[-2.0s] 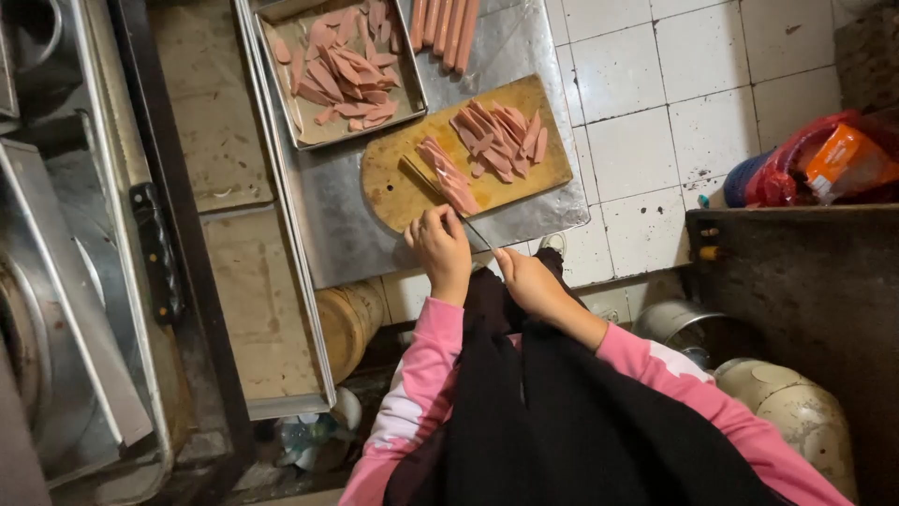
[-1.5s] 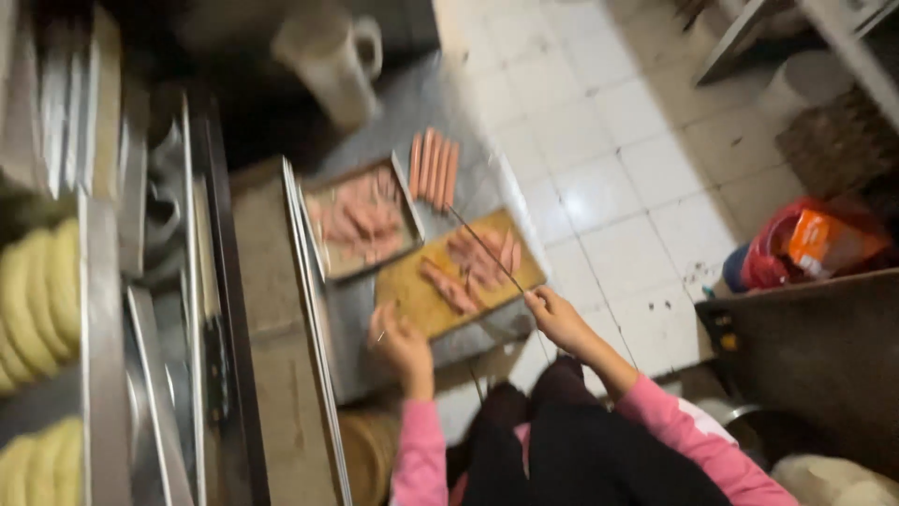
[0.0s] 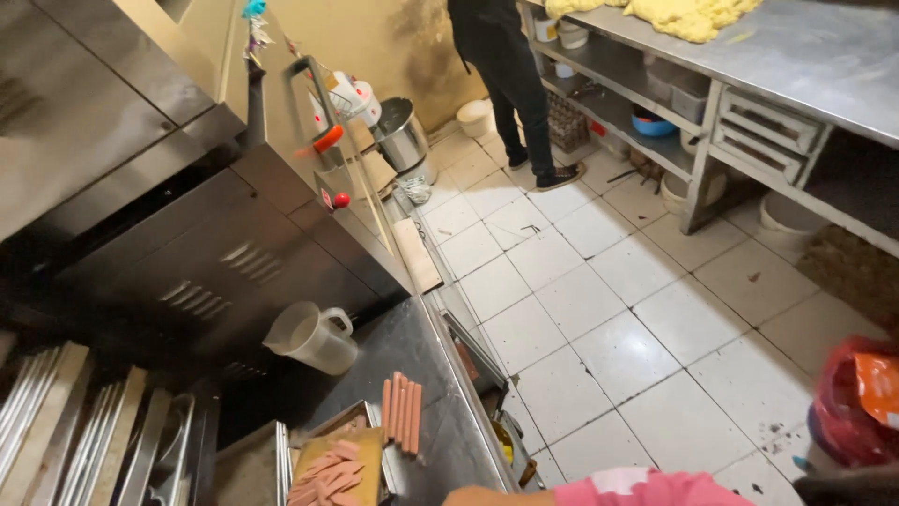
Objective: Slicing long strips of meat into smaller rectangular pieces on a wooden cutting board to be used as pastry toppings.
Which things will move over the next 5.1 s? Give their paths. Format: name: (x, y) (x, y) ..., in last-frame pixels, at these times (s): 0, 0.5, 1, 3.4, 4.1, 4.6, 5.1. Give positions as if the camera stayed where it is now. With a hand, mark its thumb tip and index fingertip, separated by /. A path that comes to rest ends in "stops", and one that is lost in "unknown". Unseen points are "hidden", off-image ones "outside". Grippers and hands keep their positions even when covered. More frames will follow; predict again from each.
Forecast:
long serrated knife with black handle: hidden hidden outside (360, 436) (549, 360) (588, 350) (615, 352)
pile of sausage slices: hidden hidden outside (318, 496) hidden hidden hidden

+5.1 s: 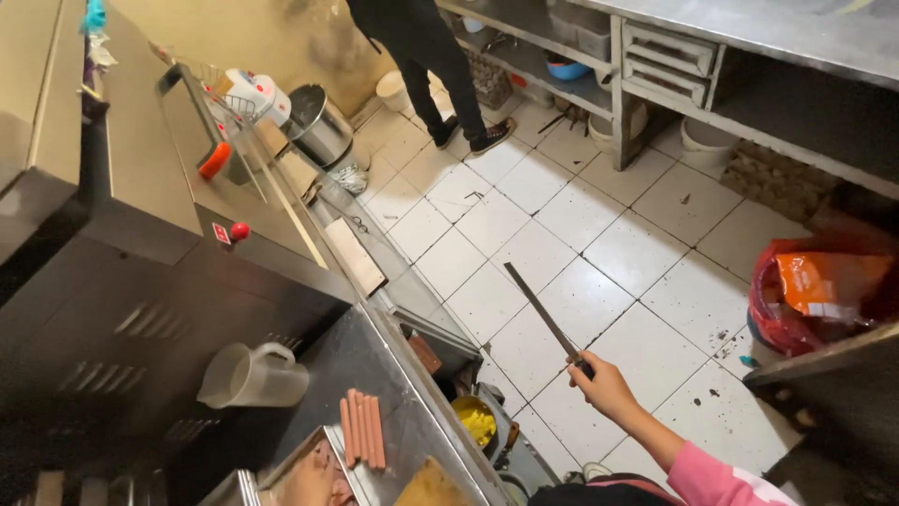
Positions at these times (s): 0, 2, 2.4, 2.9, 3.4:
long serrated knife with black handle: (548, 319) hidden outside outside outside

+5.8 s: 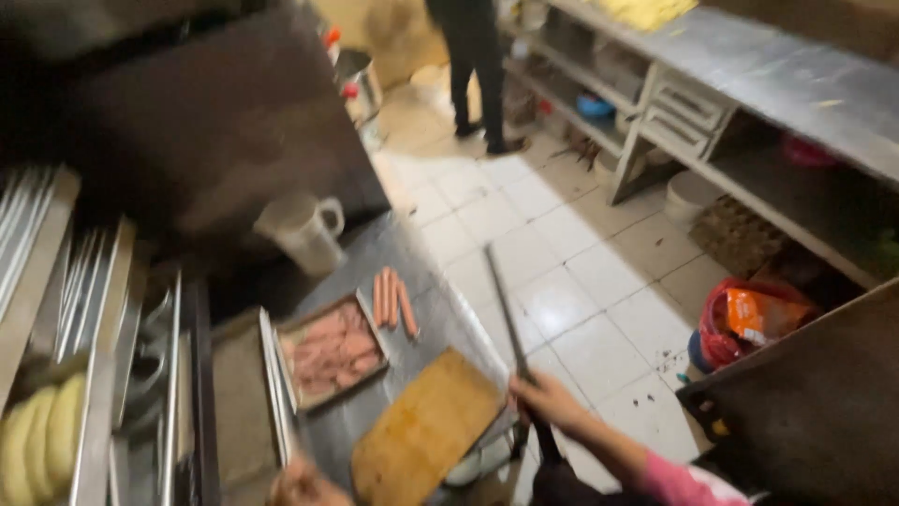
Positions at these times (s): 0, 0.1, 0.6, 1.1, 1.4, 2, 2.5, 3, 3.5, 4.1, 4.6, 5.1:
long serrated knife with black handle: (513, 337) (492, 322) (467, 255) (542, 302) (609, 338) (676, 359) (604, 373) (505, 392) (518, 393) (509, 389) (566, 424) (562, 452)
wooden cutting board: (426, 429) (426, 429) (435, 422) (427, 415) stops
pink sausage: hidden (325, 443) (322, 415) stops
pink sausage: (407, 309) (407, 309) (407, 309) (407, 309) (407, 309) (410, 317) (414, 327) (394, 355) (418, 342) (426, 369) (523, 442) (530, 454)
left hand: (312, 462)/(318, 458) (330, 436)/(331, 432) (395, 416)/(379, 388) (443, 415)/(422, 378) (420, 340)/(408, 323) (391, 288)/(387, 278) (403, 306)/(379, 274) (402, 359)/(403, 352) (422, 341)/(423, 335) (431, 364)/(424, 350) (543, 452)/(551, 433) (535, 462)/(535, 458)
right hand: (506, 381)/(511, 403) (490, 359)/(490, 375) (460, 286)/(462, 287) (531, 320)/(532, 323) (595, 360)/(597, 371) (666, 369)/(653, 379) (611, 416)/(590, 402) (564, 432)/(549, 407) (581, 435)/(562, 410) (561, 416)/(536, 411) (542, 423)/(537, 426) (538, 456)/(546, 461)

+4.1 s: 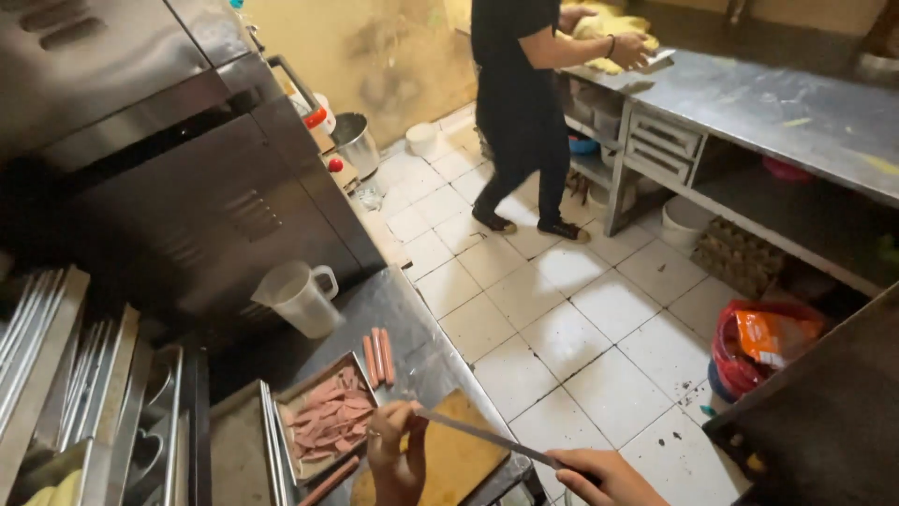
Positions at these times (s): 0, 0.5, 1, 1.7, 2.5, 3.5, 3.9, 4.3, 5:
long serrated knife with black handle: (503, 441) (566, 474) (568, 504) outside (429, 441) (463, 334) (482, 455) (465, 487) (460, 487)
pink sausage: (416, 429) (531, 495) outside outside outside (409, 458) (417, 454) stops
left hand: (421, 423)/(413, 409) (552, 505)/(558, 484) outside outside outside (428, 462)/(396, 454) (437, 462)/(406, 447) (430, 465)/(411, 445) (431, 468)/(417, 452)
right hand: (555, 467)/(532, 463) (541, 475)/(537, 478) outside outside (463, 453)/(459, 439) (493, 373)/(492, 370) (526, 502)/(515, 479) outside outside

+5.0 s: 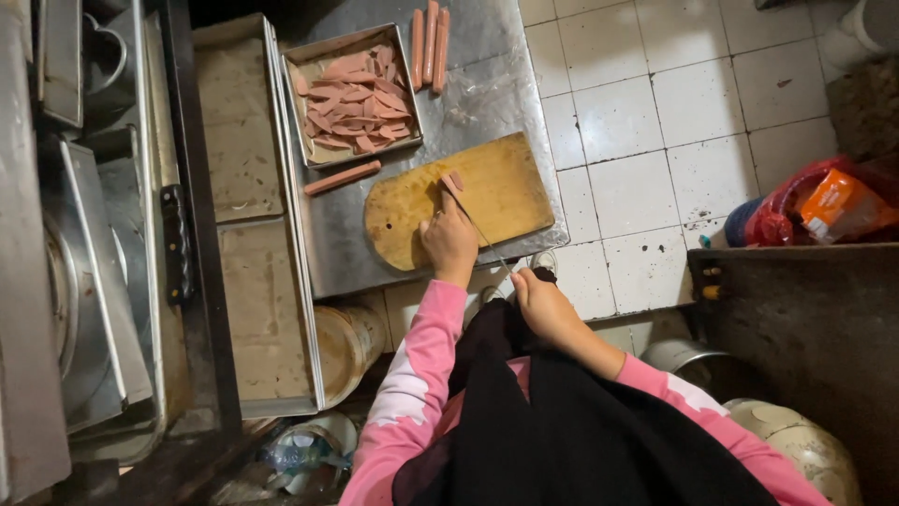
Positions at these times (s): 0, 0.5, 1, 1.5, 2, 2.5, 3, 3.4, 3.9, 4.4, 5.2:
left hand: (458, 209)/(446, 187) (458, 208)/(450, 190) (454, 209)/(445, 191) (458, 211)/(444, 188) (458, 215)/(446, 195) (459, 216)/(450, 202) (460, 220)/(450, 205) (458, 225)/(451, 208) (458, 232)/(451, 209) (461, 230)/(451, 212) (462, 231)/(455, 218)
right hand: (514, 275)/(517, 288) (513, 275)/(513, 295) (511, 276)/(512, 295) (503, 260)/(505, 275) (505, 263)/(505, 279) (510, 267)/(510, 285) (520, 279)/(518, 297) (516, 284)/(524, 306) (521, 288)/(528, 308) (519, 286)/(520, 303) (519, 283)/(517, 301)

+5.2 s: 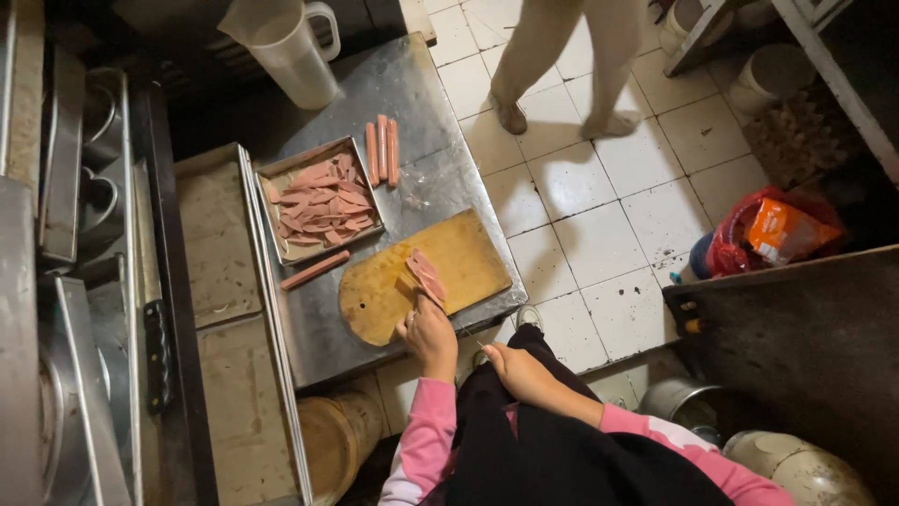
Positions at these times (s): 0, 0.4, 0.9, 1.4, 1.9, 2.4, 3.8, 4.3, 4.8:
left hand: (430, 303)/(422, 292) (433, 305)/(426, 293) (435, 306)/(422, 289) (423, 297)/(412, 283) (423, 298)/(413, 285) (422, 303)/(418, 295) (423, 305)/(419, 302) (424, 305)/(422, 303) (395, 313)/(399, 303)
right hand: (486, 345)/(489, 362) (484, 347)/(482, 357) (477, 339)/(485, 360) (472, 332)/(478, 349) (467, 333)/(474, 347) (470, 339)/(476, 351) (477, 340)/(481, 363) (469, 339)/(473, 360) (471, 342)/(476, 371)

